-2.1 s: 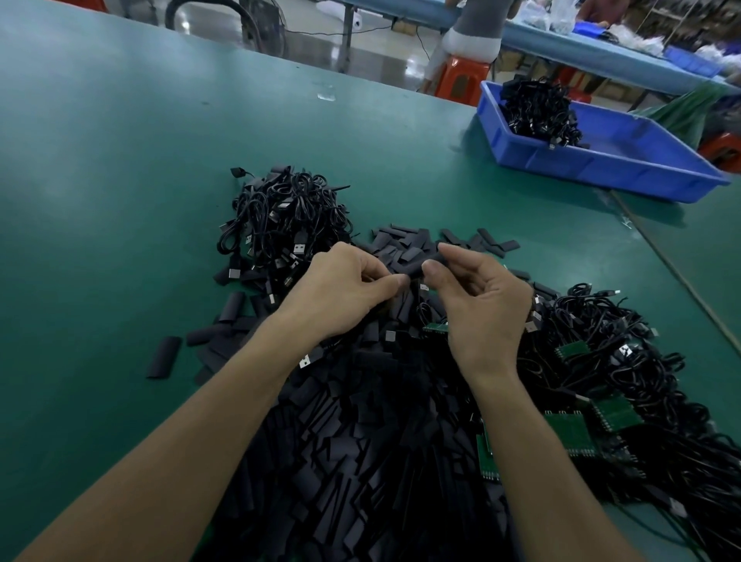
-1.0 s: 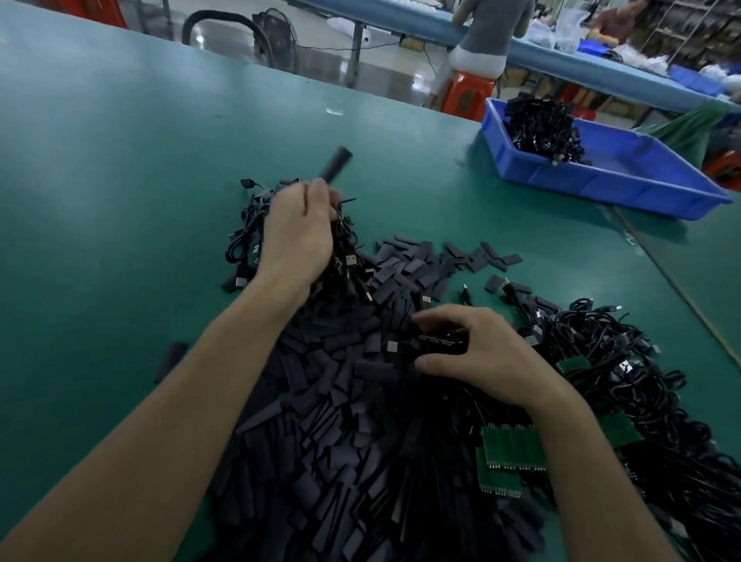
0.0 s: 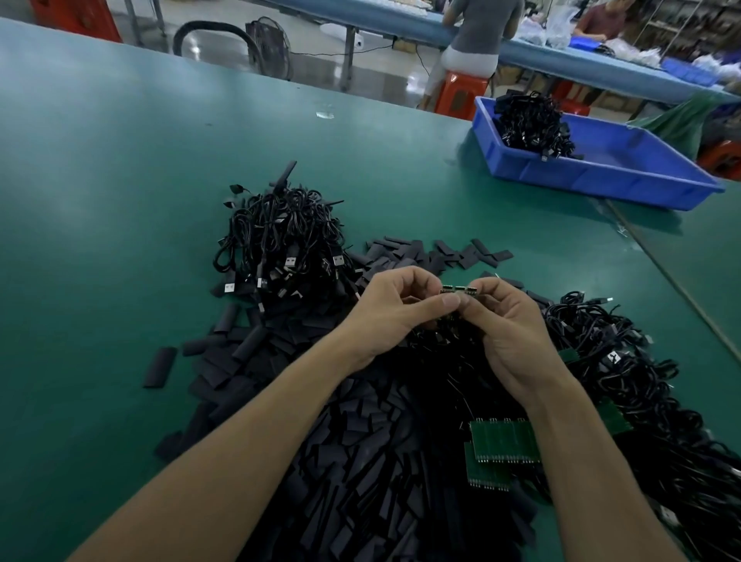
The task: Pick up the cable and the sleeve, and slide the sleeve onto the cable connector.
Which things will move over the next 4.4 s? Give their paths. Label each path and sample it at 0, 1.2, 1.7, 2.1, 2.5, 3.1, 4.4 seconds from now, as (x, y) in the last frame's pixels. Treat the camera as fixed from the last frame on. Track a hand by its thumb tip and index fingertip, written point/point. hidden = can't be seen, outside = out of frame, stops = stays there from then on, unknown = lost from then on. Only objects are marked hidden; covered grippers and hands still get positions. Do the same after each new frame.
coiled black USB cable: (449, 294) (362, 239) (391, 273) (387, 270) (398, 280) (403, 287) (402, 294)
black sleeve: hidden hidden (425, 315) (427, 288) (445, 289) (441, 292) (434, 292)
left hand: (455, 303)/(441, 300) (352, 243)/(380, 239) (375, 274)/(382, 274) (377, 277)/(380, 276) (386, 280)/(391, 283) (392, 284)/(397, 291) (393, 291)/(400, 293)
right hand: (459, 301)/(463, 295) (425, 315)/(426, 311) (430, 319)/(432, 309) (423, 293)/(422, 292) (421, 289)/(423, 273) (417, 291)/(423, 274) (413, 302)/(416, 278)

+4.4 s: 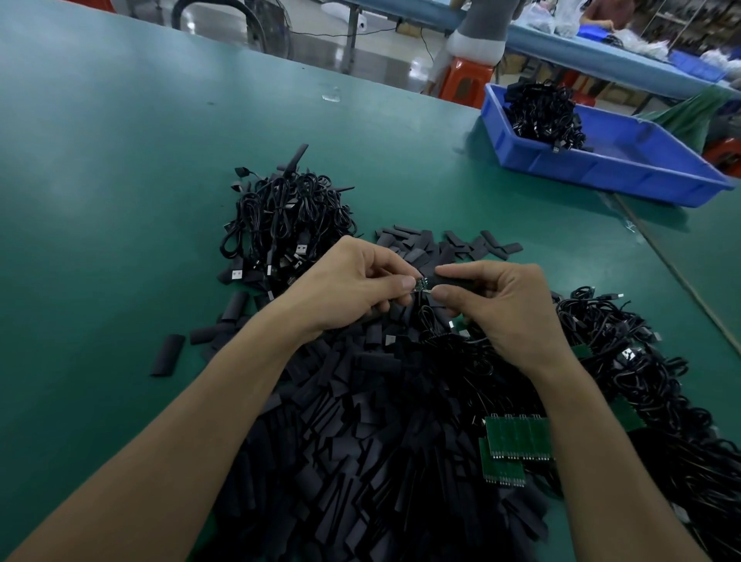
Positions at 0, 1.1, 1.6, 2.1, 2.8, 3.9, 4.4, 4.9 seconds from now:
coiled black USB cable: (419, 285) (419, 280) (417, 288) (416, 293) (409, 275) (301, 249) (284, 226) (284, 226)
black sleeve: (454, 284) (449, 284) (450, 289) (451, 291) (430, 254) hidden (274, 176) (274, 176)
left hand: (409, 281)/(417, 284) (413, 282)/(398, 307) (412, 285)/(402, 312) (407, 289)/(395, 316) (408, 271)/(396, 304) (313, 146)/(288, 139) (474, 303)/(455, 295) (485, 298)/(475, 302)
right hand: (431, 293)/(434, 269) (439, 284)/(438, 272) (430, 291)/(432, 278) (424, 292)/(428, 270) (421, 264)/(445, 230) (452, 297)/(468, 290) (476, 293)/(475, 287) (494, 292)/(476, 298)

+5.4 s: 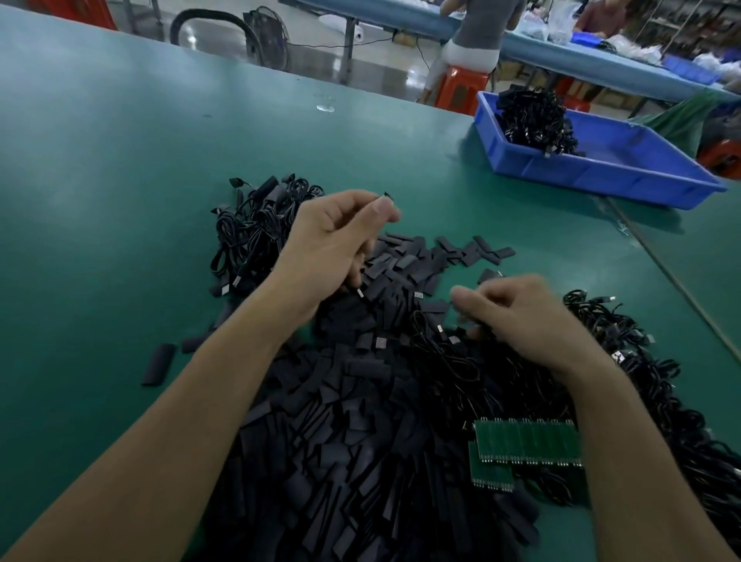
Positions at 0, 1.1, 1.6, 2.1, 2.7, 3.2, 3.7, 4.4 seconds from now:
coiled black USB cable: (376, 220) (401, 276) (402, 284) (406, 287) (400, 292) (404, 294) (404, 293) (402, 303)
black sleeve: hidden (452, 285) (445, 296) (447, 294) (438, 293) (440, 299) (441, 298) (433, 293)
left hand: (381, 202)/(394, 219) (383, 275)/(390, 275) (385, 279)/(395, 280) (389, 282)/(400, 288) (390, 284)/(405, 289) (402, 285)/(389, 304) (397, 294)/(392, 310) (398, 299)/(400, 315)
right hand: (451, 288)/(463, 321) (437, 283)/(437, 265) (420, 298)/(428, 277) (423, 291)/(428, 277) (416, 300)/(421, 277) (418, 299)/(418, 286) (418, 298)/(417, 285) (414, 295)/(426, 261)

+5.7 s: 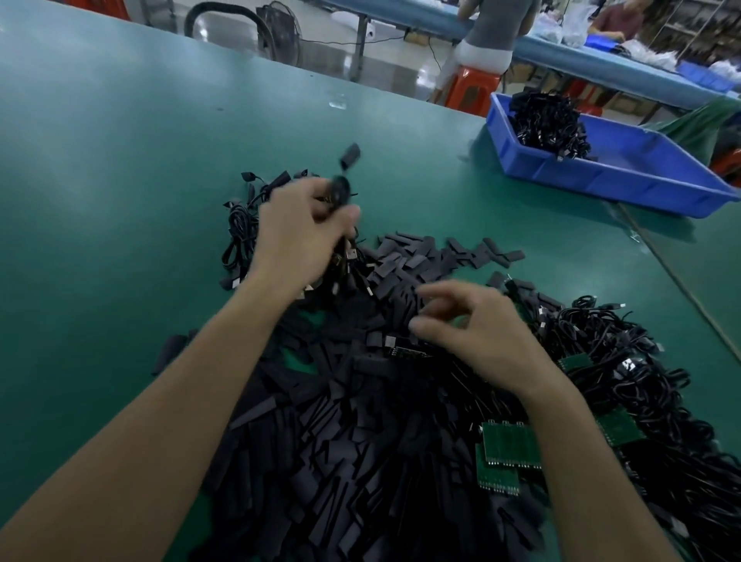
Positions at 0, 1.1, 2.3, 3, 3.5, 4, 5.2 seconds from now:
coiled black USB cable: (339, 203) (300, 206) stops
coiled black USB cable: (410, 351) (465, 209) (387, 251) (393, 256) (389, 268) (384, 278) (398, 281)
black sleeve: hidden hidden hidden hidden (411, 336) (414, 338) (442, 297)
left hand: (356, 211)/(345, 195) (441, 232)/(441, 254) (372, 241)/(375, 241) (374, 253)/(378, 241) (370, 266)/(378, 260) (366, 273)/(373, 272) (378, 281)/(385, 280)
right hand: (409, 325)/(412, 291) (477, 210)/(486, 213) (399, 319)/(418, 289) (412, 319)/(404, 280) (398, 335)/(378, 328) (384, 338)/(383, 323) (418, 291)/(422, 275)

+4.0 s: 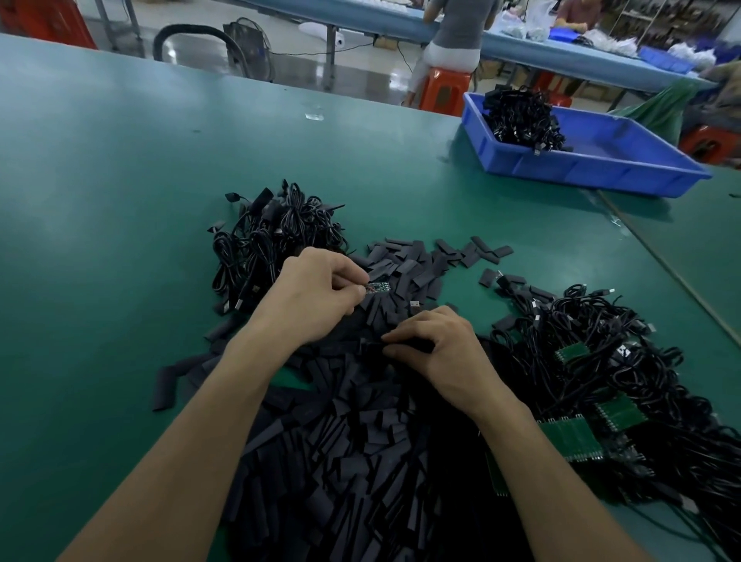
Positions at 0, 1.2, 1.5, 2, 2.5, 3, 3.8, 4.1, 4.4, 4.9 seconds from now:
coiled black USB cable: (377, 287) (391, 290) (392, 289) (397, 293) (393, 307) (400, 305) (396, 307) (398, 300) (398, 291) (400, 273)
black sleeve: (412, 344) (436, 302) (438, 303) (436, 302) (433, 308) (440, 310) (430, 310) (421, 287) (421, 272) (422, 257)
left hand: (359, 285)/(366, 283) (372, 291)/(378, 290) (369, 291)/(377, 293) (378, 298)/(383, 295) (376, 309)/(384, 302) (391, 302)/(377, 317) (388, 312)/(383, 320) (392, 305)/(392, 314) (403, 294)/(404, 306) (408, 279)/(407, 284)
right hand: (383, 347)/(380, 332) (412, 298)/(415, 282) (415, 296)/(416, 282) (412, 299)/(414, 279) (409, 315)/(404, 296) (411, 309)/(408, 293) (401, 310)/(401, 290) (417, 288)/(437, 266) (404, 284)/(433, 253) (415, 264)/(435, 241)

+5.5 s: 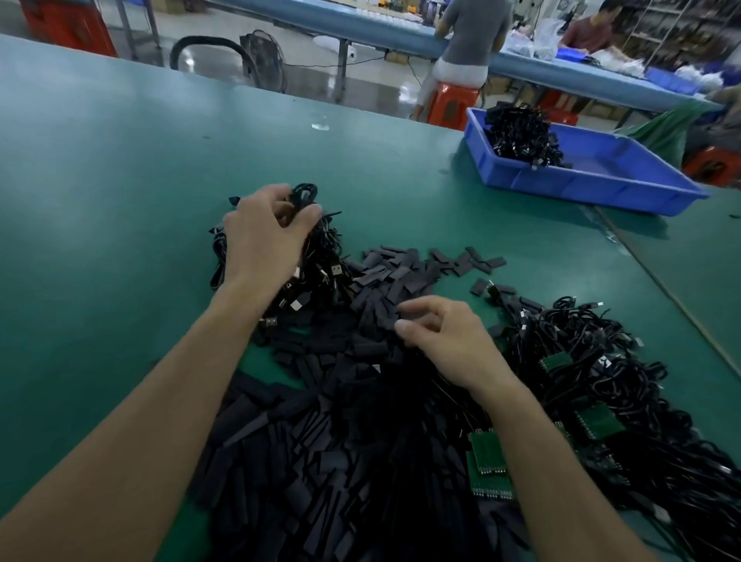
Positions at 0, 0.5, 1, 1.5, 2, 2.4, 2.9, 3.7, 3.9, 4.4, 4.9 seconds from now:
coiled black USB cable: (301, 199) (320, 238) (296, 238) stops
green circuit board strip with cables: (491, 452) (491, 452) (525, 435) (505, 385) (483, 332) (474, 334) (584, 397) (478, 399) stops
coiled black USB cable: hidden hidden hidden hidden (449, 333) (440, 328) (398, 286) (316, 225) (368, 264) (392, 298) (390, 297)
left hand: (320, 205)/(296, 188) (340, 241)/(337, 230) (506, 432)/(480, 379) (492, 408)/(481, 329) (451, 316)/(444, 336) (443, 319)/(440, 331) (391, 255)/(407, 272) (313, 244)/(320, 200) (361, 280)/(363, 269) (378, 306)/(387, 292) (375, 304)/(379, 296)
right hand: (396, 321)/(395, 308) (507, 342)/(507, 326) (475, 291)/(473, 279) (514, 265)/(519, 258) (451, 340)/(449, 330) (439, 333)/(438, 337) (481, 306)/(484, 304) (415, 329)/(429, 354) (429, 320)/(410, 301) (416, 304)/(414, 303) (410, 305)/(409, 285)

